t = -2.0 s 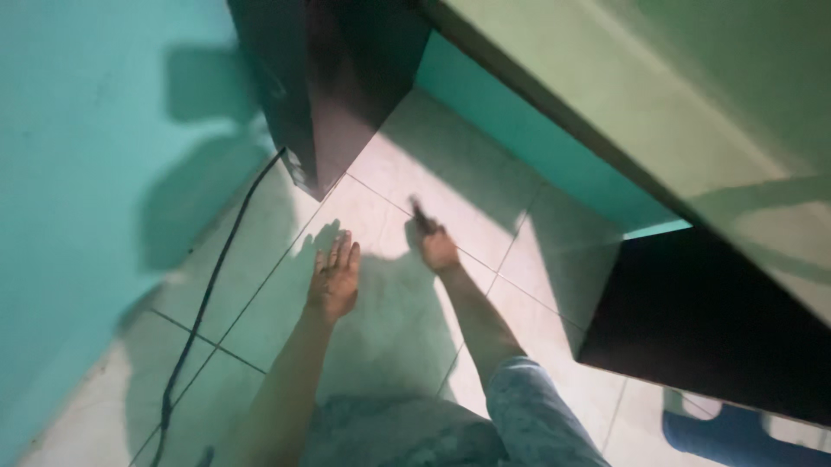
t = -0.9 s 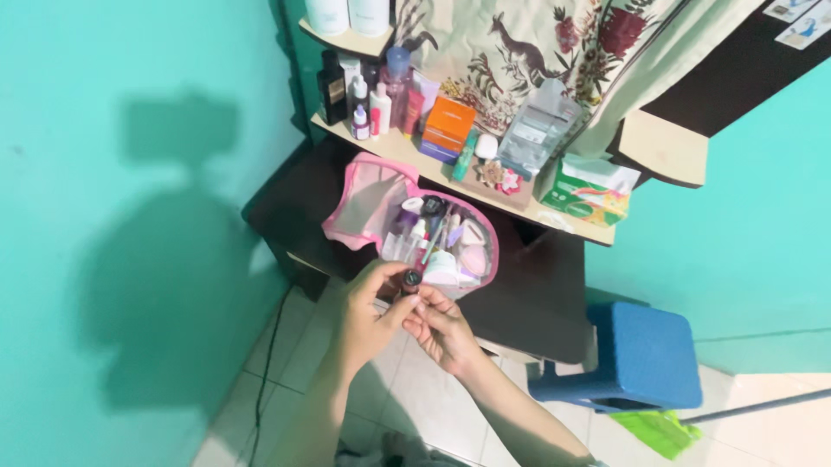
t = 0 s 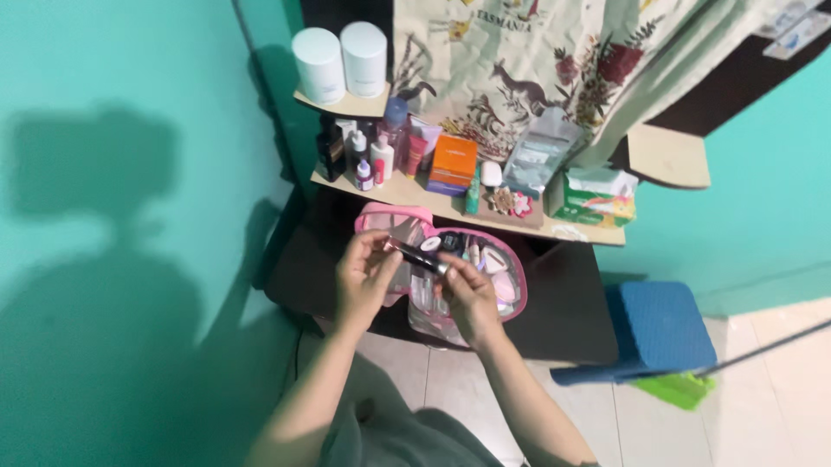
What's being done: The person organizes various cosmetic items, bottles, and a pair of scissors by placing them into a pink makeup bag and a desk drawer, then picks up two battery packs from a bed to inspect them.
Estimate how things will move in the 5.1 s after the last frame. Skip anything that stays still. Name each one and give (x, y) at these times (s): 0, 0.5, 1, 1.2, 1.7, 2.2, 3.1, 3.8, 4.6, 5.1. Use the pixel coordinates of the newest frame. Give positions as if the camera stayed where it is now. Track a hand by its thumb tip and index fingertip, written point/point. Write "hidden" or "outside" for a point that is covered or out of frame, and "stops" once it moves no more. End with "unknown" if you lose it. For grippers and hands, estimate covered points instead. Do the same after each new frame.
dark lip gloss tube: (415, 256) (404, 178) (420, 127) (411, 106) (385, 100) (359, 91) (362, 89) (366, 100) (367, 109) (373, 73)
left hand: (398, 255)/(389, 234) (385, 181)/(384, 183) (402, 130)/(412, 135) (390, 106)/(401, 130) (368, 105)/(375, 129) (345, 97)/(346, 125) (347, 94)/(346, 120) (348, 113)/(353, 137) (350, 123)/(350, 145) (345, 128)/(353, 137)
right hand: (449, 274)/(440, 259) (423, 194)/(423, 174) (440, 120)/(439, 122) (433, 94)/(430, 93) (399, 80)/(400, 77) (399, 78)/(396, 68) (428, 72)/(430, 59) (382, 81)/(383, 71) (380, 90)/(377, 82) (380, 77)/(376, 62)

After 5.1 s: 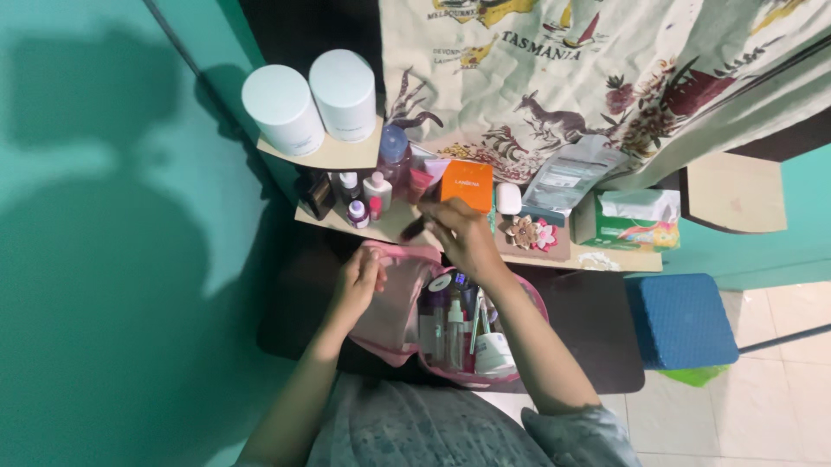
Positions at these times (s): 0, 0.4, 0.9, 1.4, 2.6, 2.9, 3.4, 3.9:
dark lip gloss tube: (415, 227) (413, 188) (411, 189) (411, 189) hidden hidden hidden hidden
left hand: (376, 255)/(386, 259) (384, 272)/(381, 271) (389, 281)/(385, 276) (394, 281)/(389, 275) outside outside outside outside
right hand: (424, 227)/(419, 208) (421, 189)/(422, 182) (421, 195)/(418, 177) (427, 194)/(427, 184) outside outside outside outside

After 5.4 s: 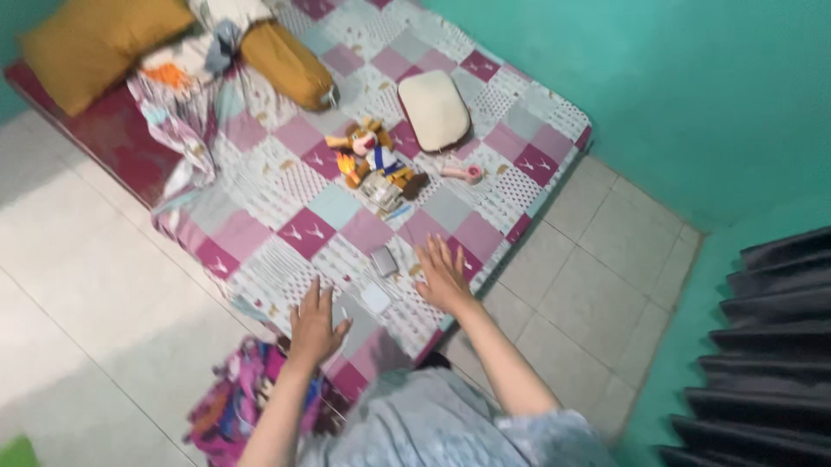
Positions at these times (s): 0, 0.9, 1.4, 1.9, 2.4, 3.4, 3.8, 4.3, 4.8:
white battery pack: (375, 298) (375, 298) (375, 298) (375, 298) (375, 298) (414, 272) (417, 227) (427, 244) (382, 292)
dark gray battery pack: (383, 261) (383, 261) (383, 261) (383, 261) (383, 261) (415, 244) (429, 180) (434, 182) (384, 219)
left hand: (349, 322)/(329, 284) (424, 248)/(400, 221) (435, 227)/(412, 208) (449, 210)/(422, 193) (434, 234)/(408, 227) (417, 264)/(409, 270) (407, 225)/(412, 214) (418, 233)/(427, 231) (366, 289)/(366, 286)
right hand: (416, 287)/(420, 248) (478, 214)/(475, 180) (483, 191)/(473, 163) (475, 184)/(459, 163) (453, 200)/(439, 186) (424, 242)/(403, 228) (438, 151)/(418, 168) (446, 159)/(438, 163) (403, 200)/(393, 202)

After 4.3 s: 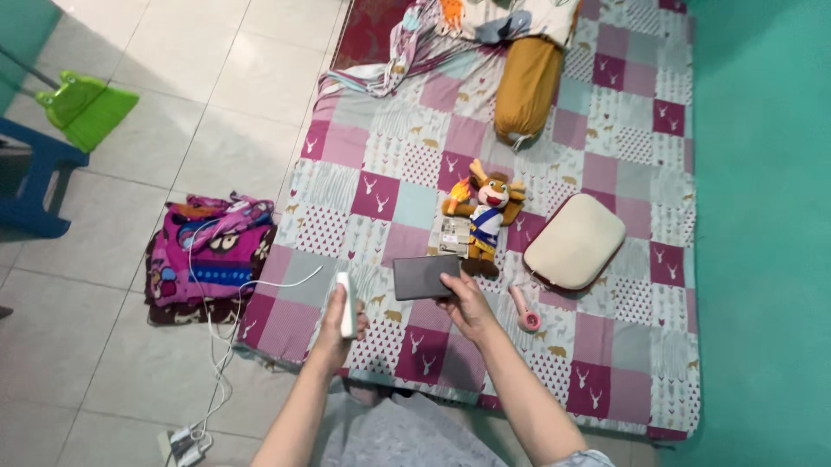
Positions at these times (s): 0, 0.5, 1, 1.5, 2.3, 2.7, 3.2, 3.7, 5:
white battery pack: (347, 305) (255, 284) (172, 278) (104, 284) (50, 244) (36, 255) outside outside outside
dark gray battery pack: (426, 276) (329, 244) (247, 253) (231, 247) (114, 220) (89, 217) (54, 202) (8, 200) outside
left hand: (337, 287)/(353, 297) (237, 263)/(248, 263) (172, 291)/(158, 260) (93, 290)/(79, 271) (11, 224)/(41, 220) outside/(18, 223) outside outside outside
right hand: (444, 274)/(438, 268) (349, 249)/(347, 240) (265, 251)/(260, 236) (236, 257)/(243, 233) (118, 209)/(119, 198) (90, 222)/(85, 194) (48, 207)/(44, 178) (0, 182)/outside outside

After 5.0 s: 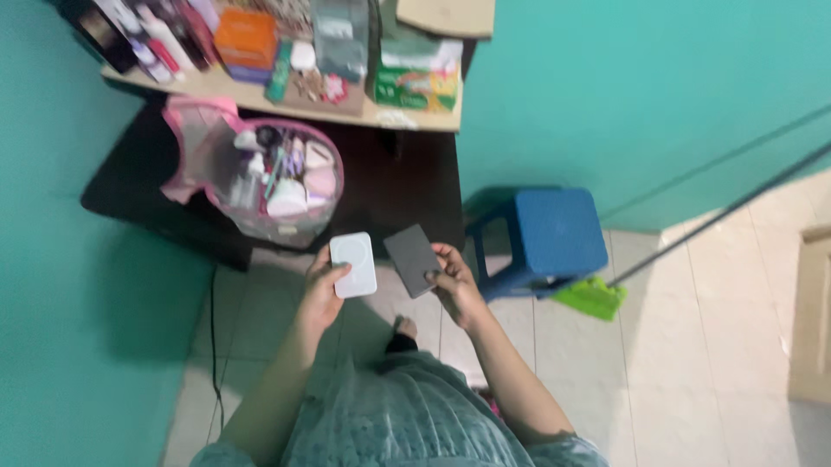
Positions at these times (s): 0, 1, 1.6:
white battery pack: (353, 265) (334, 182) hidden
dark gray battery pack: (414, 259) (349, 176) (359, 181)
left hand: (347, 267)/(345, 242) (345, 180)/(343, 170) (333, 201)/(323, 181)
right hand: (430, 273)/(432, 247) (354, 181)/(357, 166) (361, 186)/(374, 173)

